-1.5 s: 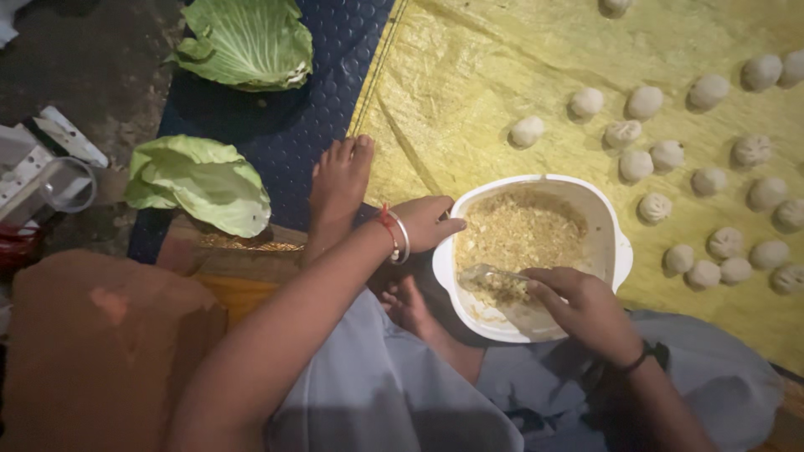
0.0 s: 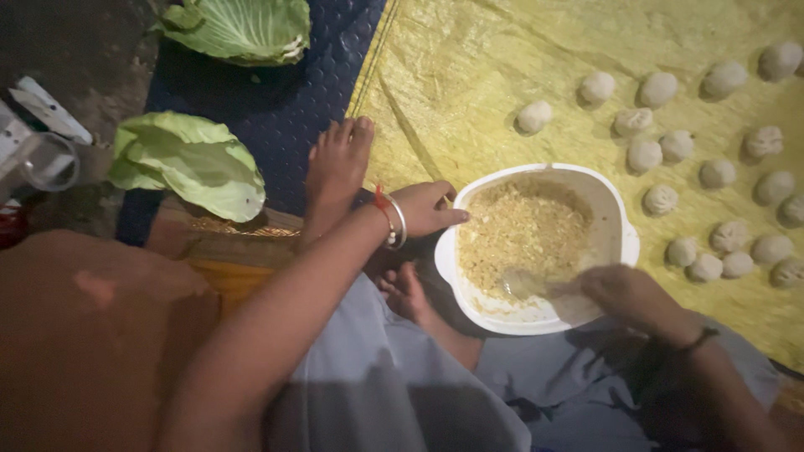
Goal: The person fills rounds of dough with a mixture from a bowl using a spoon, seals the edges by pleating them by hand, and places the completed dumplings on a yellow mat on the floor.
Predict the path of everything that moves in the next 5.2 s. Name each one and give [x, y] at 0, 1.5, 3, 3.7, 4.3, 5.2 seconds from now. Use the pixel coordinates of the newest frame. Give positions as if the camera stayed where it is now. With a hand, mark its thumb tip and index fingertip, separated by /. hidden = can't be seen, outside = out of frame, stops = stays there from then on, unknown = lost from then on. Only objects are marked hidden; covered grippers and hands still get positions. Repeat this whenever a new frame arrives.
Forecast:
metal spoon: [545, 288] [578, 274] [567, 281] [539, 287] [532, 292] [543, 285]
flat round dough wrapper: hidden [686, 208] [685, 206] [490, 214] [474, 217] [485, 225]
left hand: [467, 219]/[449, 202] [465, 220]/[443, 201] [501, 193]/[510, 191] [498, 187]/[514, 201] [483, 195]/[494, 205] [494, 204]/[505, 210]
right hand: [586, 284]/[580, 285] [613, 278]/[615, 278] [703, 230]/[701, 219] [573, 306]/[561, 288] [562, 325]/[546, 288] [574, 306]/[559, 292]

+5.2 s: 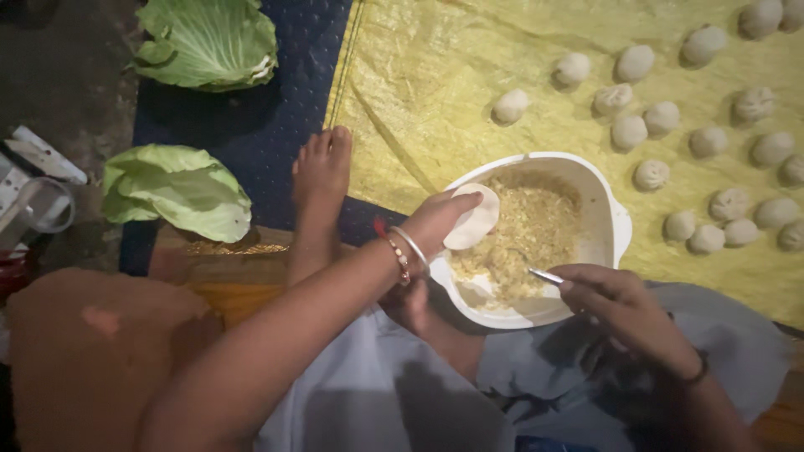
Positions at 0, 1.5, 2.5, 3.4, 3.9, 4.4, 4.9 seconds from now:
metal spoon: [538, 272] [527, 289] hidden hidden hidden hidden hidden
flat round dough wrapper: [472, 217] [472, 214] [489, 240] [492, 254] [501, 248] [503, 244] [502, 241]
left hand: [479, 195]/[491, 199] [468, 182]/[486, 191] [495, 207]/[514, 228] [502, 252]/[507, 252] [498, 243]/[503, 240] [496, 243]/[504, 235] [501, 239]/[505, 226]
right hand: [569, 291]/[554, 278] [558, 316]/[548, 296] [522, 251]/[523, 225] [517, 260]/[519, 242] [513, 258]/[519, 233] [514, 254]/[521, 231] [520, 253]/[520, 238]

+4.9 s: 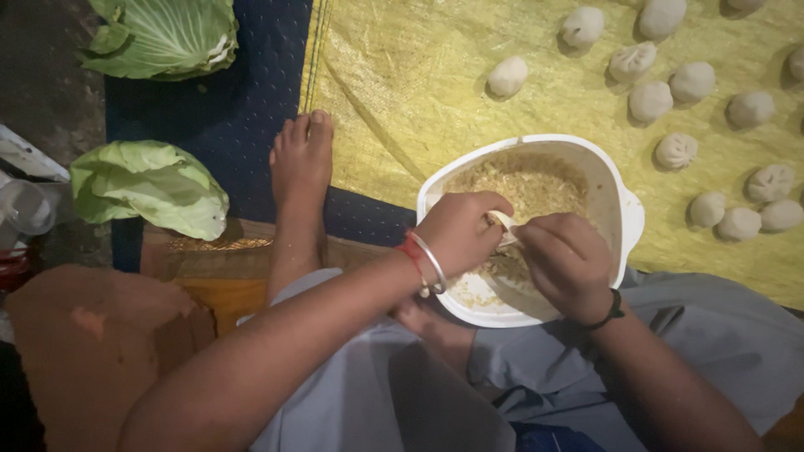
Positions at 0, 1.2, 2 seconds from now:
left hand: [504, 227]/[508, 211] [515, 229]/[527, 217] [500, 223]/[503, 218]

